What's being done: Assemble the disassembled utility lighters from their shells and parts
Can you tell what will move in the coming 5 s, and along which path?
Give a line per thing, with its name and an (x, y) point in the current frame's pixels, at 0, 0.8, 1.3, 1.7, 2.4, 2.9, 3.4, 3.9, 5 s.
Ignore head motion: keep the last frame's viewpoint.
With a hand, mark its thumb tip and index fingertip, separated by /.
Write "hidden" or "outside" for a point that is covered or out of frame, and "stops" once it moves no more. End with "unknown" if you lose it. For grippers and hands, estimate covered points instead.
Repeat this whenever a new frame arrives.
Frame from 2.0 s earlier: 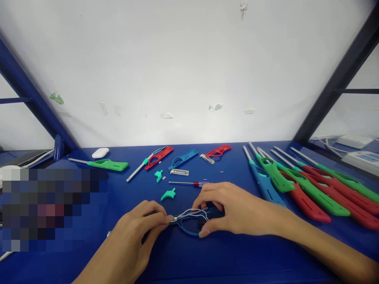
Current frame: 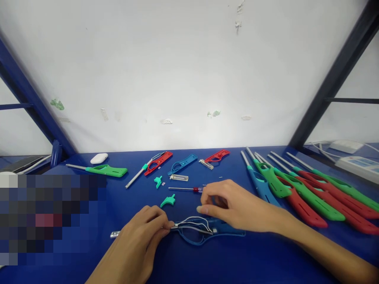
left hand: (166, 223)/(173, 235) (165, 222)/(172, 236) (163, 223)/(173, 236) (162, 223)/(172, 236) (173, 229)/(182, 215) (178, 164)/(185, 162) (165, 166)/(162, 159) (162, 178)/(162, 171) (172, 193)/(166, 190)
right hand: (197, 214)/(209, 219) (198, 220)/(203, 221) (204, 246)/(206, 222) (198, 238)/(206, 222) (215, 171)/(212, 174) (211, 166)/(210, 170) (203, 179)/(202, 185) (195, 185)/(194, 189) (190, 191)/(191, 188)

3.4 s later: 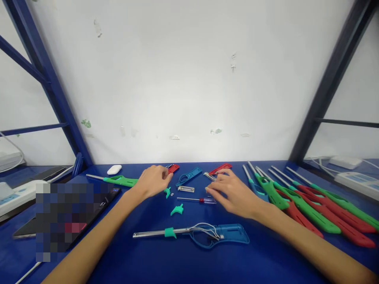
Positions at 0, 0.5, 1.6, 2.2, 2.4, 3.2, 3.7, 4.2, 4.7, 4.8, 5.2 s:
open blue lighter with metal nozzle and wires: (201, 230) (201, 230) (201, 230) (201, 230) (201, 227) (204, 221) stops
green plastic trigger: (178, 210) (178, 210) (178, 210) (192, 205) (194, 206) (198, 225) (200, 225) (200, 228) (201, 226) stops
left hand: (174, 177)/(172, 170) (172, 188)/(171, 182) (182, 202)/(176, 199) (192, 201)/(190, 207) (195, 203)/(195, 205) (198, 223)/(199, 226) (196, 221)/(200, 226) (196, 222)/(200, 229) (196, 221)/(196, 226) (197, 220)/(196, 226) (197, 218)/(199, 224)
right hand: (209, 189)/(208, 195) (201, 194)/(200, 199) (197, 200)/(198, 197) (217, 247)/(225, 228) (213, 241)/(224, 235) (211, 229)/(219, 232) (211, 228)/(219, 232) (210, 225)/(220, 223) (211, 230)/(215, 229) (211, 231)/(215, 229) (217, 241)/(216, 228)

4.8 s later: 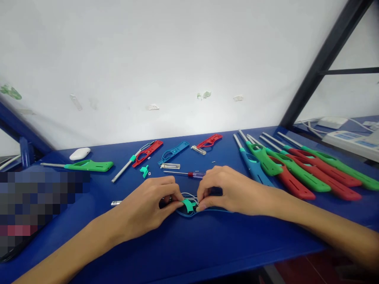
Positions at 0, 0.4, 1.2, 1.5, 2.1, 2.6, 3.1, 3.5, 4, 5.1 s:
green plastic trigger: (188, 205) (190, 205) (191, 203) (191, 203) (191, 205) (191, 204) (189, 199) (189, 199) (187, 196) (188, 195)
left hand: (181, 202)/(181, 207) (181, 199)/(184, 205) (181, 195)/(183, 203) (180, 194)/(183, 202) (183, 197)/(186, 204) (180, 195)/(183, 204) (179, 194)/(180, 201) stops
right hand: (198, 212)/(202, 208) (204, 222)/(203, 207) (203, 215)/(207, 205) (202, 216)/(206, 206) (201, 217)/(207, 206) (200, 206)/(205, 207) (197, 196)/(201, 198) (195, 200)/(199, 200) (195, 193)/(199, 194) (197, 192)/(197, 192)

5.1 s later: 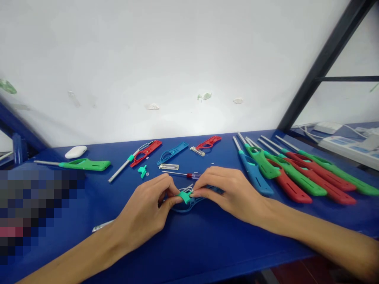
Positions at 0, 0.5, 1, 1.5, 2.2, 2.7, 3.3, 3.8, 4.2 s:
left hand: (177, 195)/(176, 202) (180, 198)/(177, 204) (178, 199)/(176, 204) (178, 199)/(177, 206) (175, 191)/(183, 196) (174, 190)/(181, 194) (177, 193)/(182, 199) stops
right hand: (195, 194)/(195, 194) (191, 201)/(196, 200) (189, 201)/(197, 196) (190, 207)/(199, 197) (192, 202)/(191, 196) (191, 199)/(190, 193) (191, 202)/(191, 195) (194, 201)/(191, 200) (195, 201)/(196, 197)

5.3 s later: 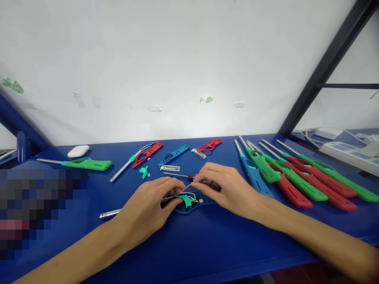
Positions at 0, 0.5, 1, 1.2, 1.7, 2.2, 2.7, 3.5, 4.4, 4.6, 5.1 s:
tiny metal clip: (149, 175) (149, 175) (149, 175) (149, 175) (149, 175) (149, 175) hidden hidden (154, 164) (154, 163) (159, 169)
left hand: (179, 197)/(185, 194) (180, 197)/(187, 199) (161, 203)/(165, 207) (161, 203)/(162, 208) (164, 174)/(166, 178) (151, 166)/(153, 167) (154, 167)/(155, 170) (144, 172)/(147, 176) (155, 160)/(155, 167) (157, 158)/(155, 168) (163, 163)/(161, 171)
right hand: (194, 185)/(193, 186) (195, 196)/(192, 188) (193, 217)/(190, 190) (192, 214)/(191, 196) (204, 167)/(201, 168) (211, 168)/(211, 168) (210, 159)/(210, 163) (187, 165)/(183, 168) (197, 168)/(179, 166) (191, 165)/(176, 165) (176, 165)/(172, 166)

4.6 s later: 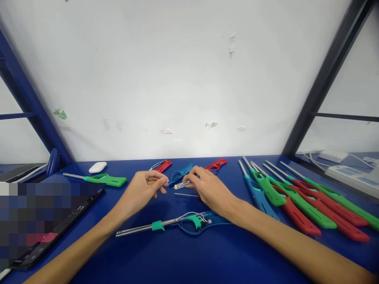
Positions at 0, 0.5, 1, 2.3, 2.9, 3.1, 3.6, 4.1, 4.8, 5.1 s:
tiny metal clip: (167, 181) (171, 188) (172, 185) (175, 187) (174, 185) (174, 185) (172, 187) (173, 185) (173, 189) (173, 189)
left hand: (170, 177)/(168, 186) (176, 182)/(172, 189) (175, 181)/(172, 186) (178, 183)/(175, 189) (177, 181)/(173, 190) (177, 182)/(174, 189) (176, 182)/(173, 189) (175, 180)/(173, 187) (177, 183)/(170, 193) (176, 182)/(168, 194)
right hand: (199, 184)/(185, 184) (186, 184)/(183, 185) (186, 184)/(182, 184) (189, 178)/(187, 188) (185, 181)/(183, 184) (185, 181)/(182, 184) (183, 181)/(181, 186) (183, 178)/(182, 184) (183, 184)/(184, 191) (183, 183)/(184, 190)

